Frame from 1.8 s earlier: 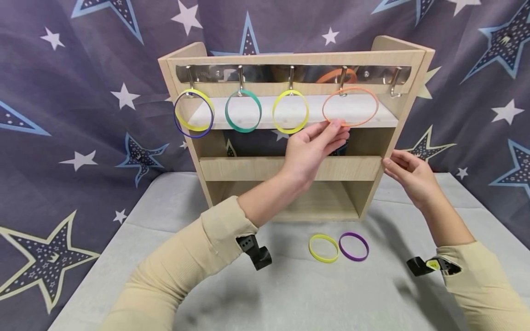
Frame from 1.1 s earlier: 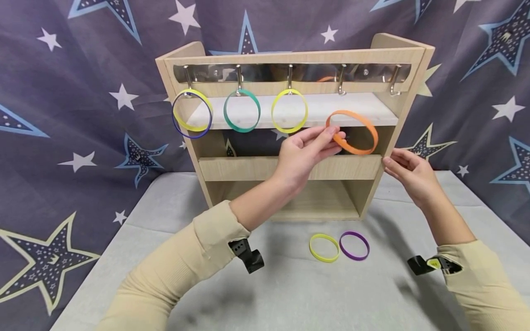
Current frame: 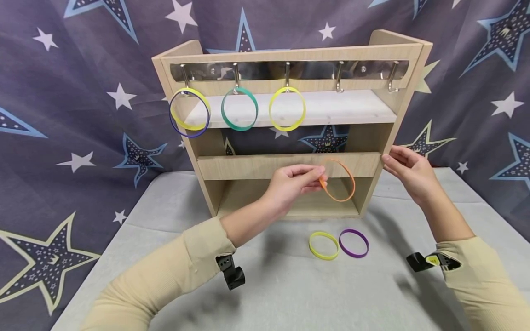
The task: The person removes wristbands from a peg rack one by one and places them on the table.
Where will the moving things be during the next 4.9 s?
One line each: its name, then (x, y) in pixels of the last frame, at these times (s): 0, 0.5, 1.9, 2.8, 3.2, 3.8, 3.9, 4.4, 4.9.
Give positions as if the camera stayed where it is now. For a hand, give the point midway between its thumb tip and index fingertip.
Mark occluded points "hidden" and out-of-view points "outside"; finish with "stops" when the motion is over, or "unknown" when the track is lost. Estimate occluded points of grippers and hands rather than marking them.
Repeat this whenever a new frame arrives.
orange wristband: (337, 180) (331, 191) (301, 214) (295, 239) (295, 243) stops
left hand: (318, 170) (314, 181) (286, 207) (281, 233) (281, 238) (280, 240) (278, 239) (272, 227) (279, 196)

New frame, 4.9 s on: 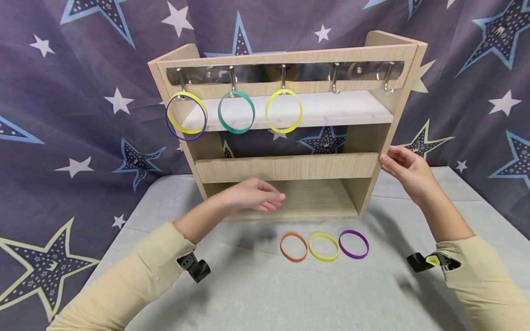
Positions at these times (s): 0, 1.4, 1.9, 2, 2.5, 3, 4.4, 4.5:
yellow wristband: (284, 111) (284, 111) (283, 111) (283, 111) (287, 107) (289, 106) (288, 152) (286, 154)
left hand: (277, 197) (278, 135) (276, 130) (276, 129) (278, 125) (280, 125) (268, 153) (267, 156)

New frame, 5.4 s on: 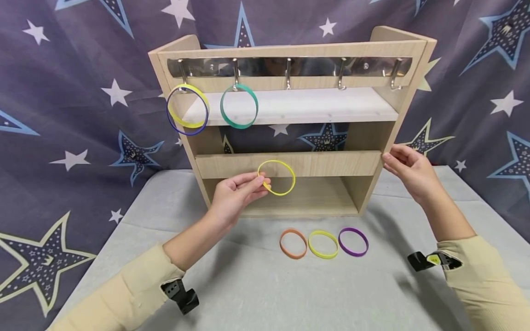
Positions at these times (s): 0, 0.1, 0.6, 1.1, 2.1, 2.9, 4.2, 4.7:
yellow wristband: (277, 177) (276, 180) (279, 191) (279, 207) (266, 237) (267, 244) stops
left hand: (259, 177) (259, 180) (262, 191) (261, 208) (250, 238) (252, 248) (242, 181) (232, 146)

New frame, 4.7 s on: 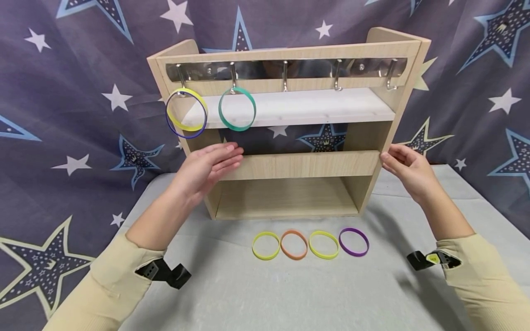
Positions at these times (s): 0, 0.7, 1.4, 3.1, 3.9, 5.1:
green wristband: (237, 109) (236, 108) (235, 106) (228, 123) (233, 152) (240, 188)
left hand: (231, 148) (230, 126) (226, 119) (216, 134) (220, 159) (227, 191)

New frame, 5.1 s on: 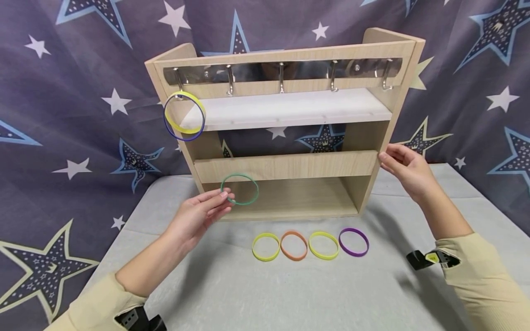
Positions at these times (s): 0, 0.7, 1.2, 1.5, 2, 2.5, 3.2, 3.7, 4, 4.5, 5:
green wristband: (239, 189) (243, 204) (245, 212) (246, 217) (243, 227) (240, 238) (236, 243) (236, 246) stops
left hand: (225, 192) (228, 205) (229, 212) (230, 217) (229, 227) (225, 234) (222, 240) (222, 242) (223, 243) (222, 243) (217, 243)

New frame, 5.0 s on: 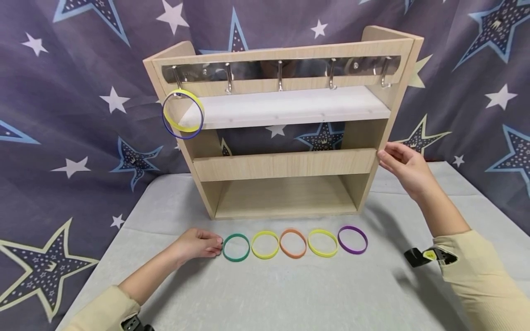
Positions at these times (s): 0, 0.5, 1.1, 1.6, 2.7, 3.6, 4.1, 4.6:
blue wristband: (182, 116) (182, 116) (182, 116) (182, 116) (181, 115) (176, 110) (173, 104) (189, 115)
left hand: (217, 241) (213, 229) (206, 197) (197, 167) (180, 131) (168, 122) (165, 115) (173, 122)

